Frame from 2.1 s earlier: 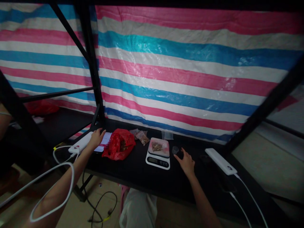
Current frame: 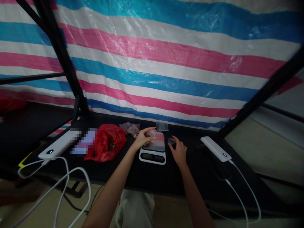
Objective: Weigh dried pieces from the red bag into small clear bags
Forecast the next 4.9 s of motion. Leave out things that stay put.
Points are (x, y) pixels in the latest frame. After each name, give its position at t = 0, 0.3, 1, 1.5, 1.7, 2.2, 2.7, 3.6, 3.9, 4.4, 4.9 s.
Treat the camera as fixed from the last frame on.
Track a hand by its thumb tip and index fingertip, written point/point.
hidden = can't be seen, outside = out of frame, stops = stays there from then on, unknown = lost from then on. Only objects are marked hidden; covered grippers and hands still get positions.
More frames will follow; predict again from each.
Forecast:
small clear plastic cup: (171, 141) (172, 142) (175, 140) (134, 147) (110, 151) (114, 146) (115, 144) (118, 142) (114, 143) (158, 139) (170, 137)
small clear bag of dried pieces: (150, 137) (149, 136) (151, 141) (151, 141) (151, 141) (151, 141) (151, 141) (151, 141) (151, 141) (149, 139) (157, 138)
left hand: (156, 138)/(155, 128) (155, 137)/(154, 128) (141, 131)/(143, 128) (109, 141)/(97, 132) (108, 140)/(102, 133) (106, 139)/(104, 135) (108, 142)/(107, 141) (109, 138)/(110, 136) (105, 139)/(105, 135) (145, 144)/(144, 133) (158, 142)/(158, 131)
right hand: (171, 143)/(172, 137) (170, 143)/(172, 137) (173, 141)/(178, 135) (134, 151)/(135, 142) (109, 156)/(108, 147) (115, 149)/(115, 140) (122, 142)/(121, 143) (118, 147)/(118, 142) (115, 147)/(116, 140) (156, 141)/(157, 133) (170, 141)/(169, 135)

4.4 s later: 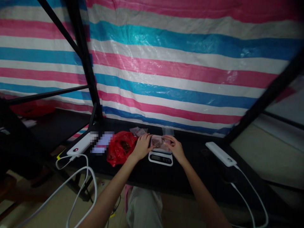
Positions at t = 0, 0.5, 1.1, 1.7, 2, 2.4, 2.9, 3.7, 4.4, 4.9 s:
small clear plastic cup: (166, 141) (177, 140) (168, 134) (171, 132) (181, 147) (180, 148) (180, 148) (180, 148) (180, 148) hidden
small clear bag of dried pieces: (157, 142) (164, 141) (162, 143) (158, 141) (164, 141) (160, 143) stops
left hand: (155, 146)/(153, 136) (166, 145)/(165, 135) (167, 142)/(165, 135) (163, 140)/(162, 133) (167, 145)/(167, 136) (146, 139)/(147, 139) (149, 141)/(150, 141) (152, 143)/(154, 143) (153, 143)/(154, 143) (150, 141)/(150, 139)
right hand: (164, 143)/(165, 136) (176, 144)/(176, 138) (171, 137)/(165, 134) (173, 136)/(172, 130) (180, 149)/(183, 144) (190, 150)/(192, 144) (213, 162)/(225, 160) (195, 151)/(195, 147) (185, 154)/(182, 151) (171, 143)/(170, 140)

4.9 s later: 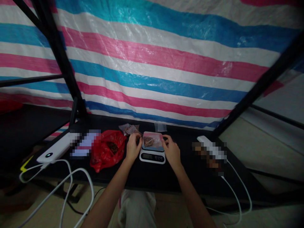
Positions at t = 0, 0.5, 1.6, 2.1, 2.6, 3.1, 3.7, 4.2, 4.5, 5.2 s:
small clear plastic cup: hidden hidden hidden (172, 144) (174, 140) (122, 144) (118, 157) (124, 147) (128, 147) (122, 146)
red plastic bag of dried pieces: (108, 149) (108, 149) (108, 149) (108, 149) (108, 150) (108, 148) (107, 148) (106, 143) (111, 146) (112, 150)
left hand: (140, 138)/(141, 137) (138, 139)/(141, 138) (144, 140)/(141, 134) (127, 147)/(132, 135) (113, 131)/(114, 132) (115, 128)/(117, 123) (116, 130)/(118, 132) (107, 124)/(112, 123) (111, 126)/(113, 124) (113, 140)/(113, 135)
right hand: (163, 140)/(163, 137) (158, 139)/(157, 139) (160, 139)/(159, 139) (173, 148)/(175, 139) (171, 141)/(175, 135) (121, 148)/(121, 140) (118, 162)/(114, 156) (124, 151)/(122, 147) (129, 153)/(127, 147) (119, 150)/(123, 138)

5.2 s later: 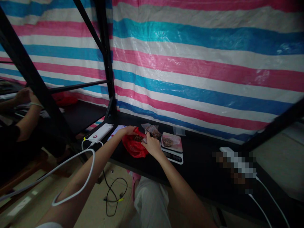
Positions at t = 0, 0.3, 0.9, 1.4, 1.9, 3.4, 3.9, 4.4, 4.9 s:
small clear plastic cup: (145, 140) (148, 140) (145, 139) (144, 139) (145, 138) (189, 143) (184, 136) (181, 130) (191, 143)
small clear bag of dried pieces: (170, 142) (170, 142) (170, 142) (170, 142) (170, 142) (176, 141) (175, 141) stops
left hand: (137, 135)/(137, 131) (137, 133)/(137, 134) (140, 132)/(141, 134) (139, 131)/(141, 133) (134, 126)/(136, 124) (177, 146)/(178, 136) (181, 144)/(180, 136) (180, 142)/(178, 136) (177, 144)/(177, 136)
right hand: (143, 143)/(147, 134) (149, 141)/(148, 140) (144, 143)/(144, 139) (143, 143)/(142, 138) (143, 142)/(144, 137) (189, 145)/(188, 139) (185, 140)/(181, 133) (185, 136)/(177, 133) (191, 145)/(191, 140)

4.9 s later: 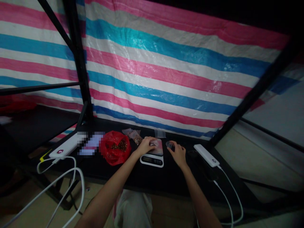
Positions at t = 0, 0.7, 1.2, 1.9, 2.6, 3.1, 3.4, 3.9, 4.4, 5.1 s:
small clear bag of dried pieces: (153, 144) (151, 146) (151, 147) (152, 147) (144, 149) (141, 147) (140, 148) (141, 149) (142, 148) (142, 151)
left hand: (157, 147)/(157, 139) (143, 146)/(146, 146) (144, 147)/(147, 147) (144, 145)/(141, 139) (143, 142)/(144, 142) (139, 140)/(140, 141) (137, 139)/(138, 141) (137, 140)/(139, 142) (138, 141)/(139, 142) (139, 142)/(141, 144)
right hand: (169, 146)/(169, 142) (169, 152)/(175, 144) (169, 152)/(172, 146) (156, 146)/(155, 147) (148, 141)/(148, 138) (147, 142)/(148, 139) (146, 141)/(147, 139) (147, 142)/(148, 140) (147, 142)/(148, 140) (145, 144)/(149, 143)

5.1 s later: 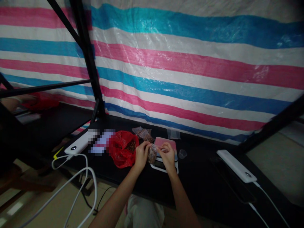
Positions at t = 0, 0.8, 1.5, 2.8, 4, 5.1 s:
small clear bag of dried pieces: (152, 154) (154, 156) (155, 156) (153, 153) (145, 137) hidden
empty clear zip bag: hidden hidden hidden hidden (177, 136) (146, 133)
right hand: (157, 147)/(162, 145) (156, 148)/(162, 143) (157, 147)/(165, 145) (159, 146)/(161, 143) (181, 144)/(179, 140) (153, 147)/(150, 140)

